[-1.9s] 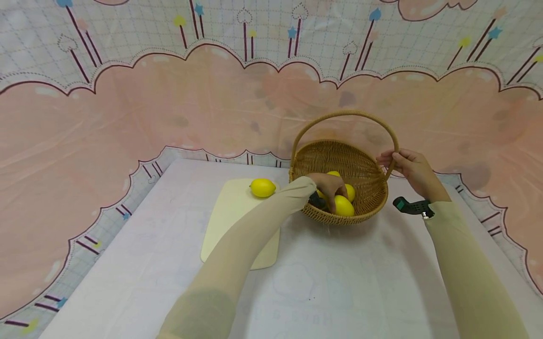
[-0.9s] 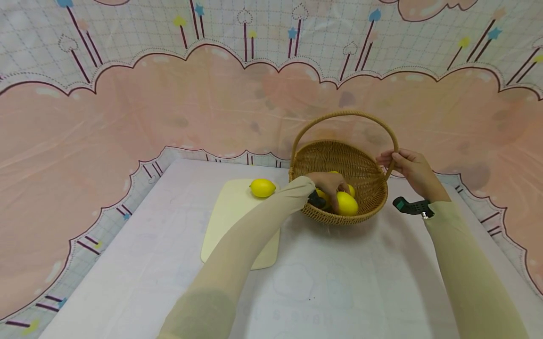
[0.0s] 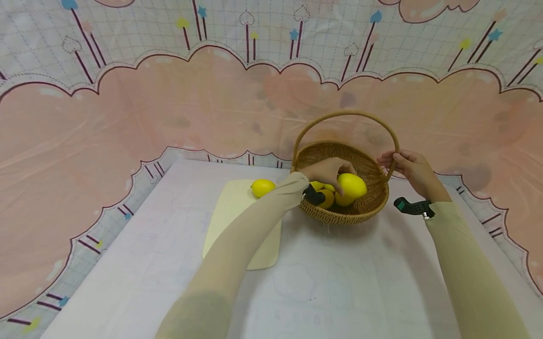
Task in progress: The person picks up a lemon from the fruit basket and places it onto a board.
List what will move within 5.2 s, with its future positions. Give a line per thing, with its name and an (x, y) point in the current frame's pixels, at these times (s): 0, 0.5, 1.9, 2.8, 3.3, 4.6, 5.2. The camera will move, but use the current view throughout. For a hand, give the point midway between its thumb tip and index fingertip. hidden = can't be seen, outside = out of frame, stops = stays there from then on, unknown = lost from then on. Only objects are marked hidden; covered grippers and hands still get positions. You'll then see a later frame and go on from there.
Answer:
yellow lemon: (351, 186) (348, 178) (272, 182) (259, 205) (258, 207) (265, 206) (264, 211)
left hand: (345, 187) (341, 179) (266, 181) (253, 204) (253, 205) stops

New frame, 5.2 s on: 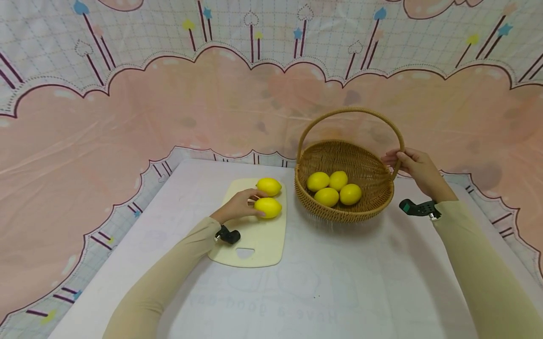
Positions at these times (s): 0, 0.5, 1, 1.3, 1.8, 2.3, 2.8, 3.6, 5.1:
left hand: (261, 205) (259, 204) (259, 203) (258, 199) (276, 168) (312, 157) (334, 164) (345, 183) (349, 198)

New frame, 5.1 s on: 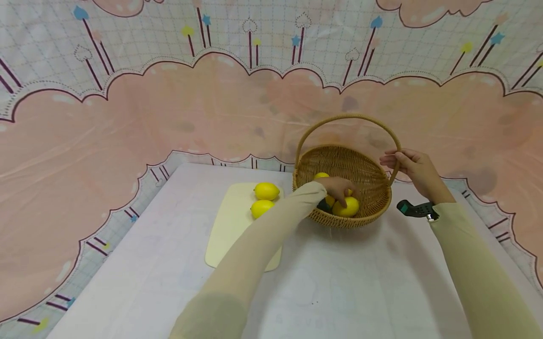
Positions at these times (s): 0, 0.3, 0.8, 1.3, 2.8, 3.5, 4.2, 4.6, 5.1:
yellow lemon: (346, 206) (344, 206) (342, 207) (345, 205) (342, 205) (354, 182) (331, 171) (311, 175) (274, 170)
left hand: (347, 202) (344, 206) (343, 208) (343, 206) (338, 206) (348, 183) (325, 170) (305, 174) (267, 170)

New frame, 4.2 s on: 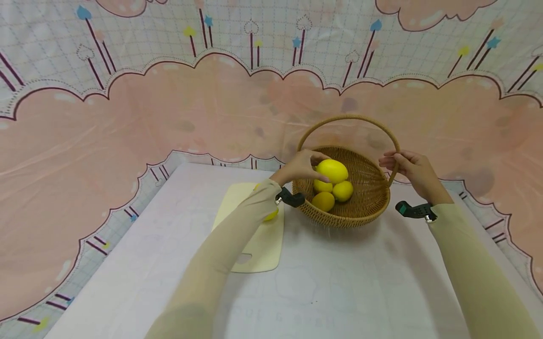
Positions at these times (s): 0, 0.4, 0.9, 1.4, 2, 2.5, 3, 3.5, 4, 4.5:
yellow lemon: (331, 171) (311, 176) (275, 170) (246, 170) (236, 179) (237, 186) (238, 187) (240, 186) (239, 187) (238, 191)
left hand: (325, 170) (305, 174) (267, 170) (239, 169) (230, 179) (230, 185) (230, 185) (232, 185) (235, 186) (231, 190)

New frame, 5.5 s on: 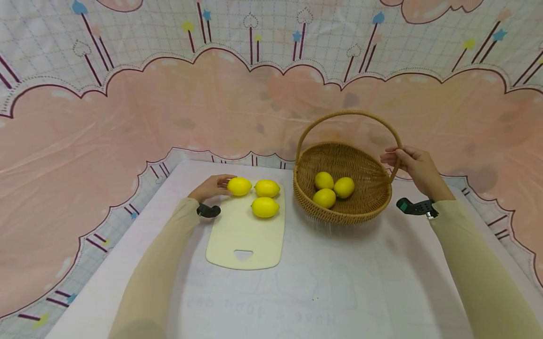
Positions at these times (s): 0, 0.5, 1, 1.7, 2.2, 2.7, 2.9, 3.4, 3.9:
left hand: (231, 185) (232, 184) (232, 184) (224, 171) (242, 159) (278, 161) (289, 162) (317, 169) (328, 173)

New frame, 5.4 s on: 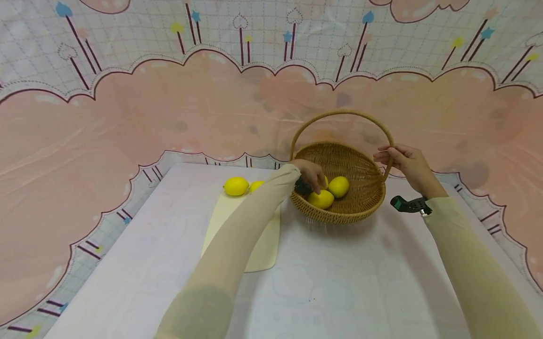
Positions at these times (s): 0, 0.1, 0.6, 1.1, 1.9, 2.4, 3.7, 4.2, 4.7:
yellow lemon: (321, 200) (322, 200) (326, 203) (328, 204) (330, 205) (328, 203) (334, 205) stops
left hand: (319, 190) (320, 190) (321, 195) (322, 199) (323, 205) (320, 203) (330, 203) stops

